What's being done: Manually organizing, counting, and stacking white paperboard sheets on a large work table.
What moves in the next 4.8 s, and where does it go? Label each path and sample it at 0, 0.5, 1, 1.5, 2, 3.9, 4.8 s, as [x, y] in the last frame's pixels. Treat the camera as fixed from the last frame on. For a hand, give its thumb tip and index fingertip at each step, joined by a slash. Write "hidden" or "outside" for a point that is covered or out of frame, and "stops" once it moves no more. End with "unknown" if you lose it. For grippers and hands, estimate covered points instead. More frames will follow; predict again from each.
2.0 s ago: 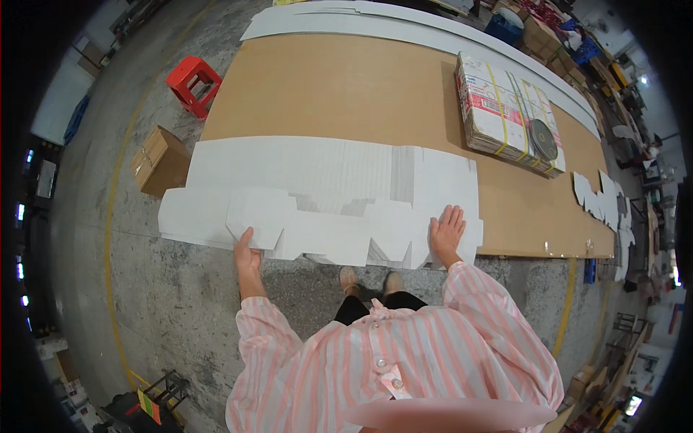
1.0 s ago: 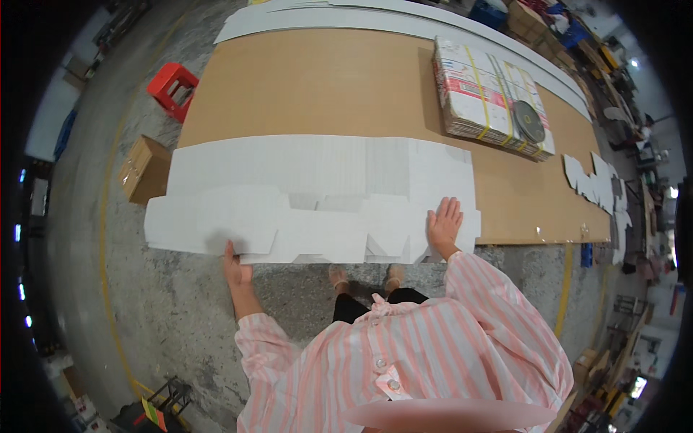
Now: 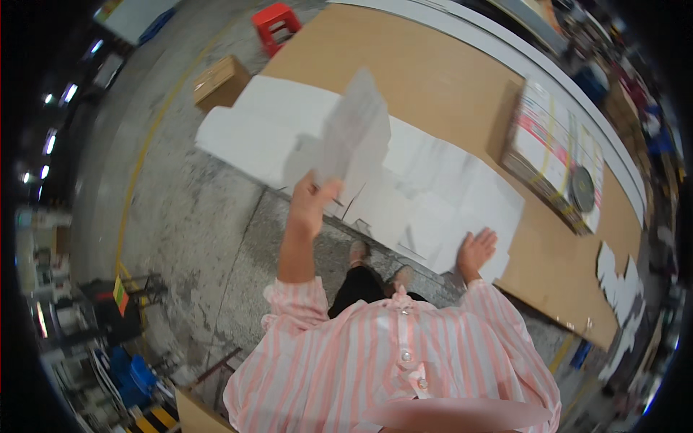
stack of white die-cut paperboard sheets with red stripe: [355, 135] [326, 175] [347, 124] [456, 188] [348, 193] [476, 243] [458, 163]
left hand: [331, 189]/[331, 165] [308, 186]/[307, 181] [349, 187]/[338, 176] [429, 233]/[428, 198] [302, 184]/[298, 178] [450, 256]/[463, 235] [397, 211]/[397, 195]
right hand: [469, 234]/[488, 229] [477, 239]/[494, 232] [454, 228]/[473, 215] [451, 232]/[468, 219] [459, 231]/[479, 219] unknown

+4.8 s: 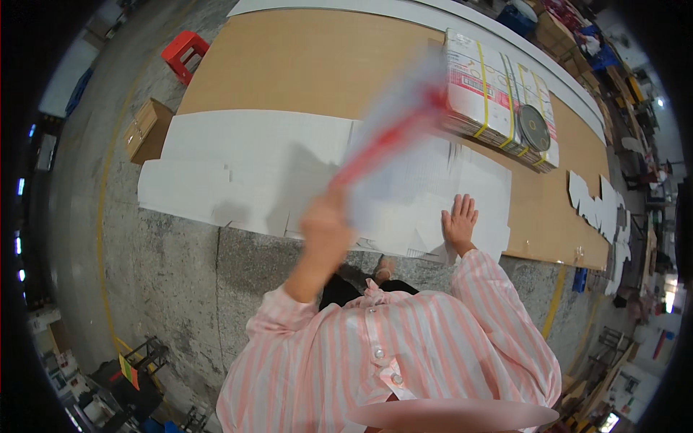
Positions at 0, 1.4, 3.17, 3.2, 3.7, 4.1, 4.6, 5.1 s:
stack of white die-cut paperboard sheets with red stripe: [392, 146] [320, 203] [447, 228] [449, 223] [312, 201] [420, 178] [319, 202] [323, 204]
left hand: [342, 214]/[337, 198] [263, 210]/[259, 209] [406, 242]/[412, 219] [400, 240]/[406, 218] [252, 205]/[255, 202] [370, 219]/[372, 197] [254, 204]/[257, 202] [251, 206]/[255, 207]
right hand: [444, 215]/[458, 199] [395, 131]/[402, 122] [422, 234]/[430, 214] [422, 236]/[428, 217] [430, 217]/[444, 199] [438, 228]/[447, 211] [437, 220]/[451, 202] [438, 221]/[453, 204]

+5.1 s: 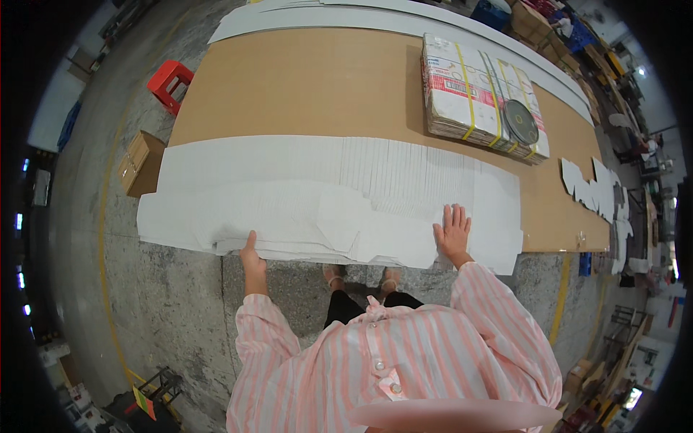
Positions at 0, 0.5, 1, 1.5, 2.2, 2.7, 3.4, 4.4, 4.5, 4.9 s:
stack of white die-cut paperboard sheets with red stripe: [323, 222] [327, 220] [308, 222] [287, 217] [301, 215] [279, 221] [258, 222] [300, 224] stops
left hand: [252, 231]/[256, 231] [260, 232]/[254, 232] [248, 236]/[250, 234] [198, 208]/[204, 205] [212, 207]/[215, 210] [205, 218]/[208, 219] [210, 219]/[213, 218] [199, 229]/[204, 226] [200, 232]/[204, 227] [219, 234]/[224, 231]
right hand: [438, 227]/[451, 208] [444, 228]/[456, 209] [445, 224]/[454, 206] [452, 211]/[463, 201] [452, 215]/[457, 207] [341, 188]/[343, 172] [248, 187]/[250, 183] [370, 214]/[373, 196] [422, 220]/[432, 206] [454, 226]/[467, 218]

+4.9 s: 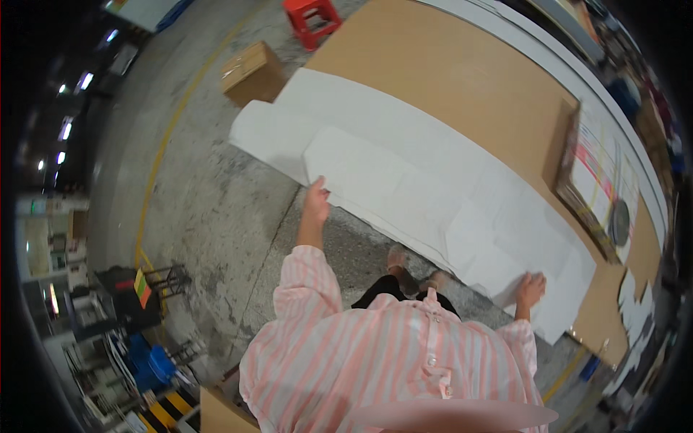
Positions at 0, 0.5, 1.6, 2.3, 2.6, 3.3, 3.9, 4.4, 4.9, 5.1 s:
stack of white die-cut paperboard sheets with red stripe: [406, 206] [413, 211] [433, 222] [445, 229] [450, 231] [445, 227] [434, 223] [453, 231] [475, 250] [491, 265]
left hand: [321, 178]/[326, 178] [336, 178]/[334, 178] [358, 195]/[357, 194] [380, 214]/[383, 207] [390, 215]/[384, 211] [387, 212]/[378, 210] [387, 206]/[387, 203] [389, 212]/[370, 208] [439, 245]/[437, 234] [460, 247]/[453, 240]

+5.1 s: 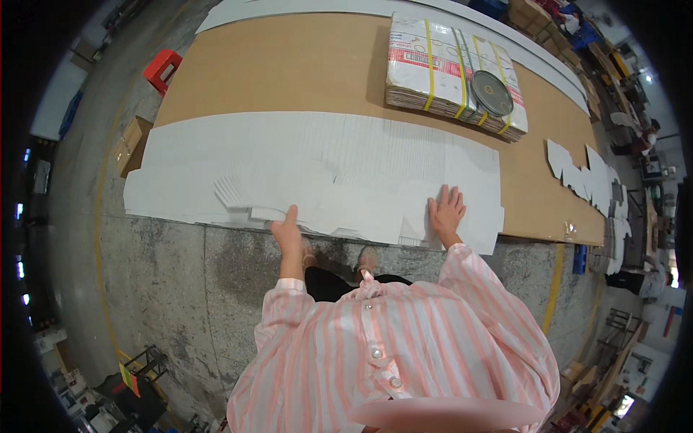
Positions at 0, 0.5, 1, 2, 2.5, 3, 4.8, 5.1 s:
stack of white die-cut paperboard sheets with red stripe: [341, 208] [446, 215] [343, 203] [343, 207] [350, 209] stops
left hand: [292, 207]/[289, 204] [427, 241]/[433, 219] [299, 211]/[297, 205] [297, 213]/[292, 207] [296, 215]/[290, 210] stops
right hand: [429, 200]/[444, 185] [434, 205]/[445, 193] [440, 205]/[454, 190] [445, 209]/[460, 193] [452, 210]/[468, 195] [482, 170]/[489, 162] unknown

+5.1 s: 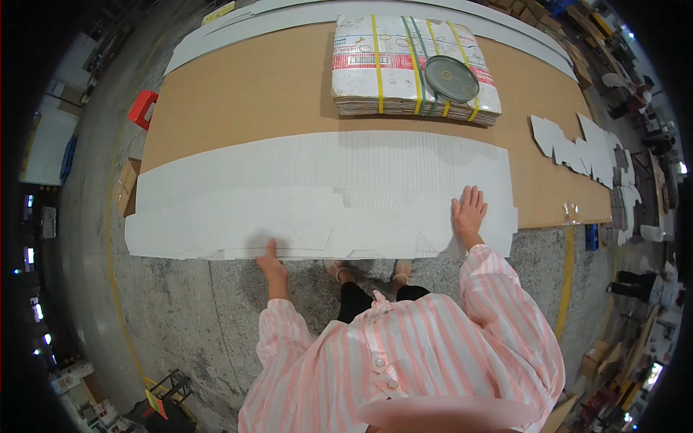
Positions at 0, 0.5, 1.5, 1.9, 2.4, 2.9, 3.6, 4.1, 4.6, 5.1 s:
stack of white die-cut paperboard sheets with red stripe: [330, 225] [333, 225] [327, 220] [317, 220] [331, 215] [341, 227] [466, 232] [365, 224] stops
left hand: [272, 239]/[271, 238] [275, 240]/[276, 240] [285, 234]/[280, 231] [269, 235]/[273, 231] [272, 240]/[266, 242] [291, 248]/[303, 231] [456, 259]/[467, 238] [319, 237]/[314, 231] [314, 236]/[313, 232] [320, 237]/[319, 236]

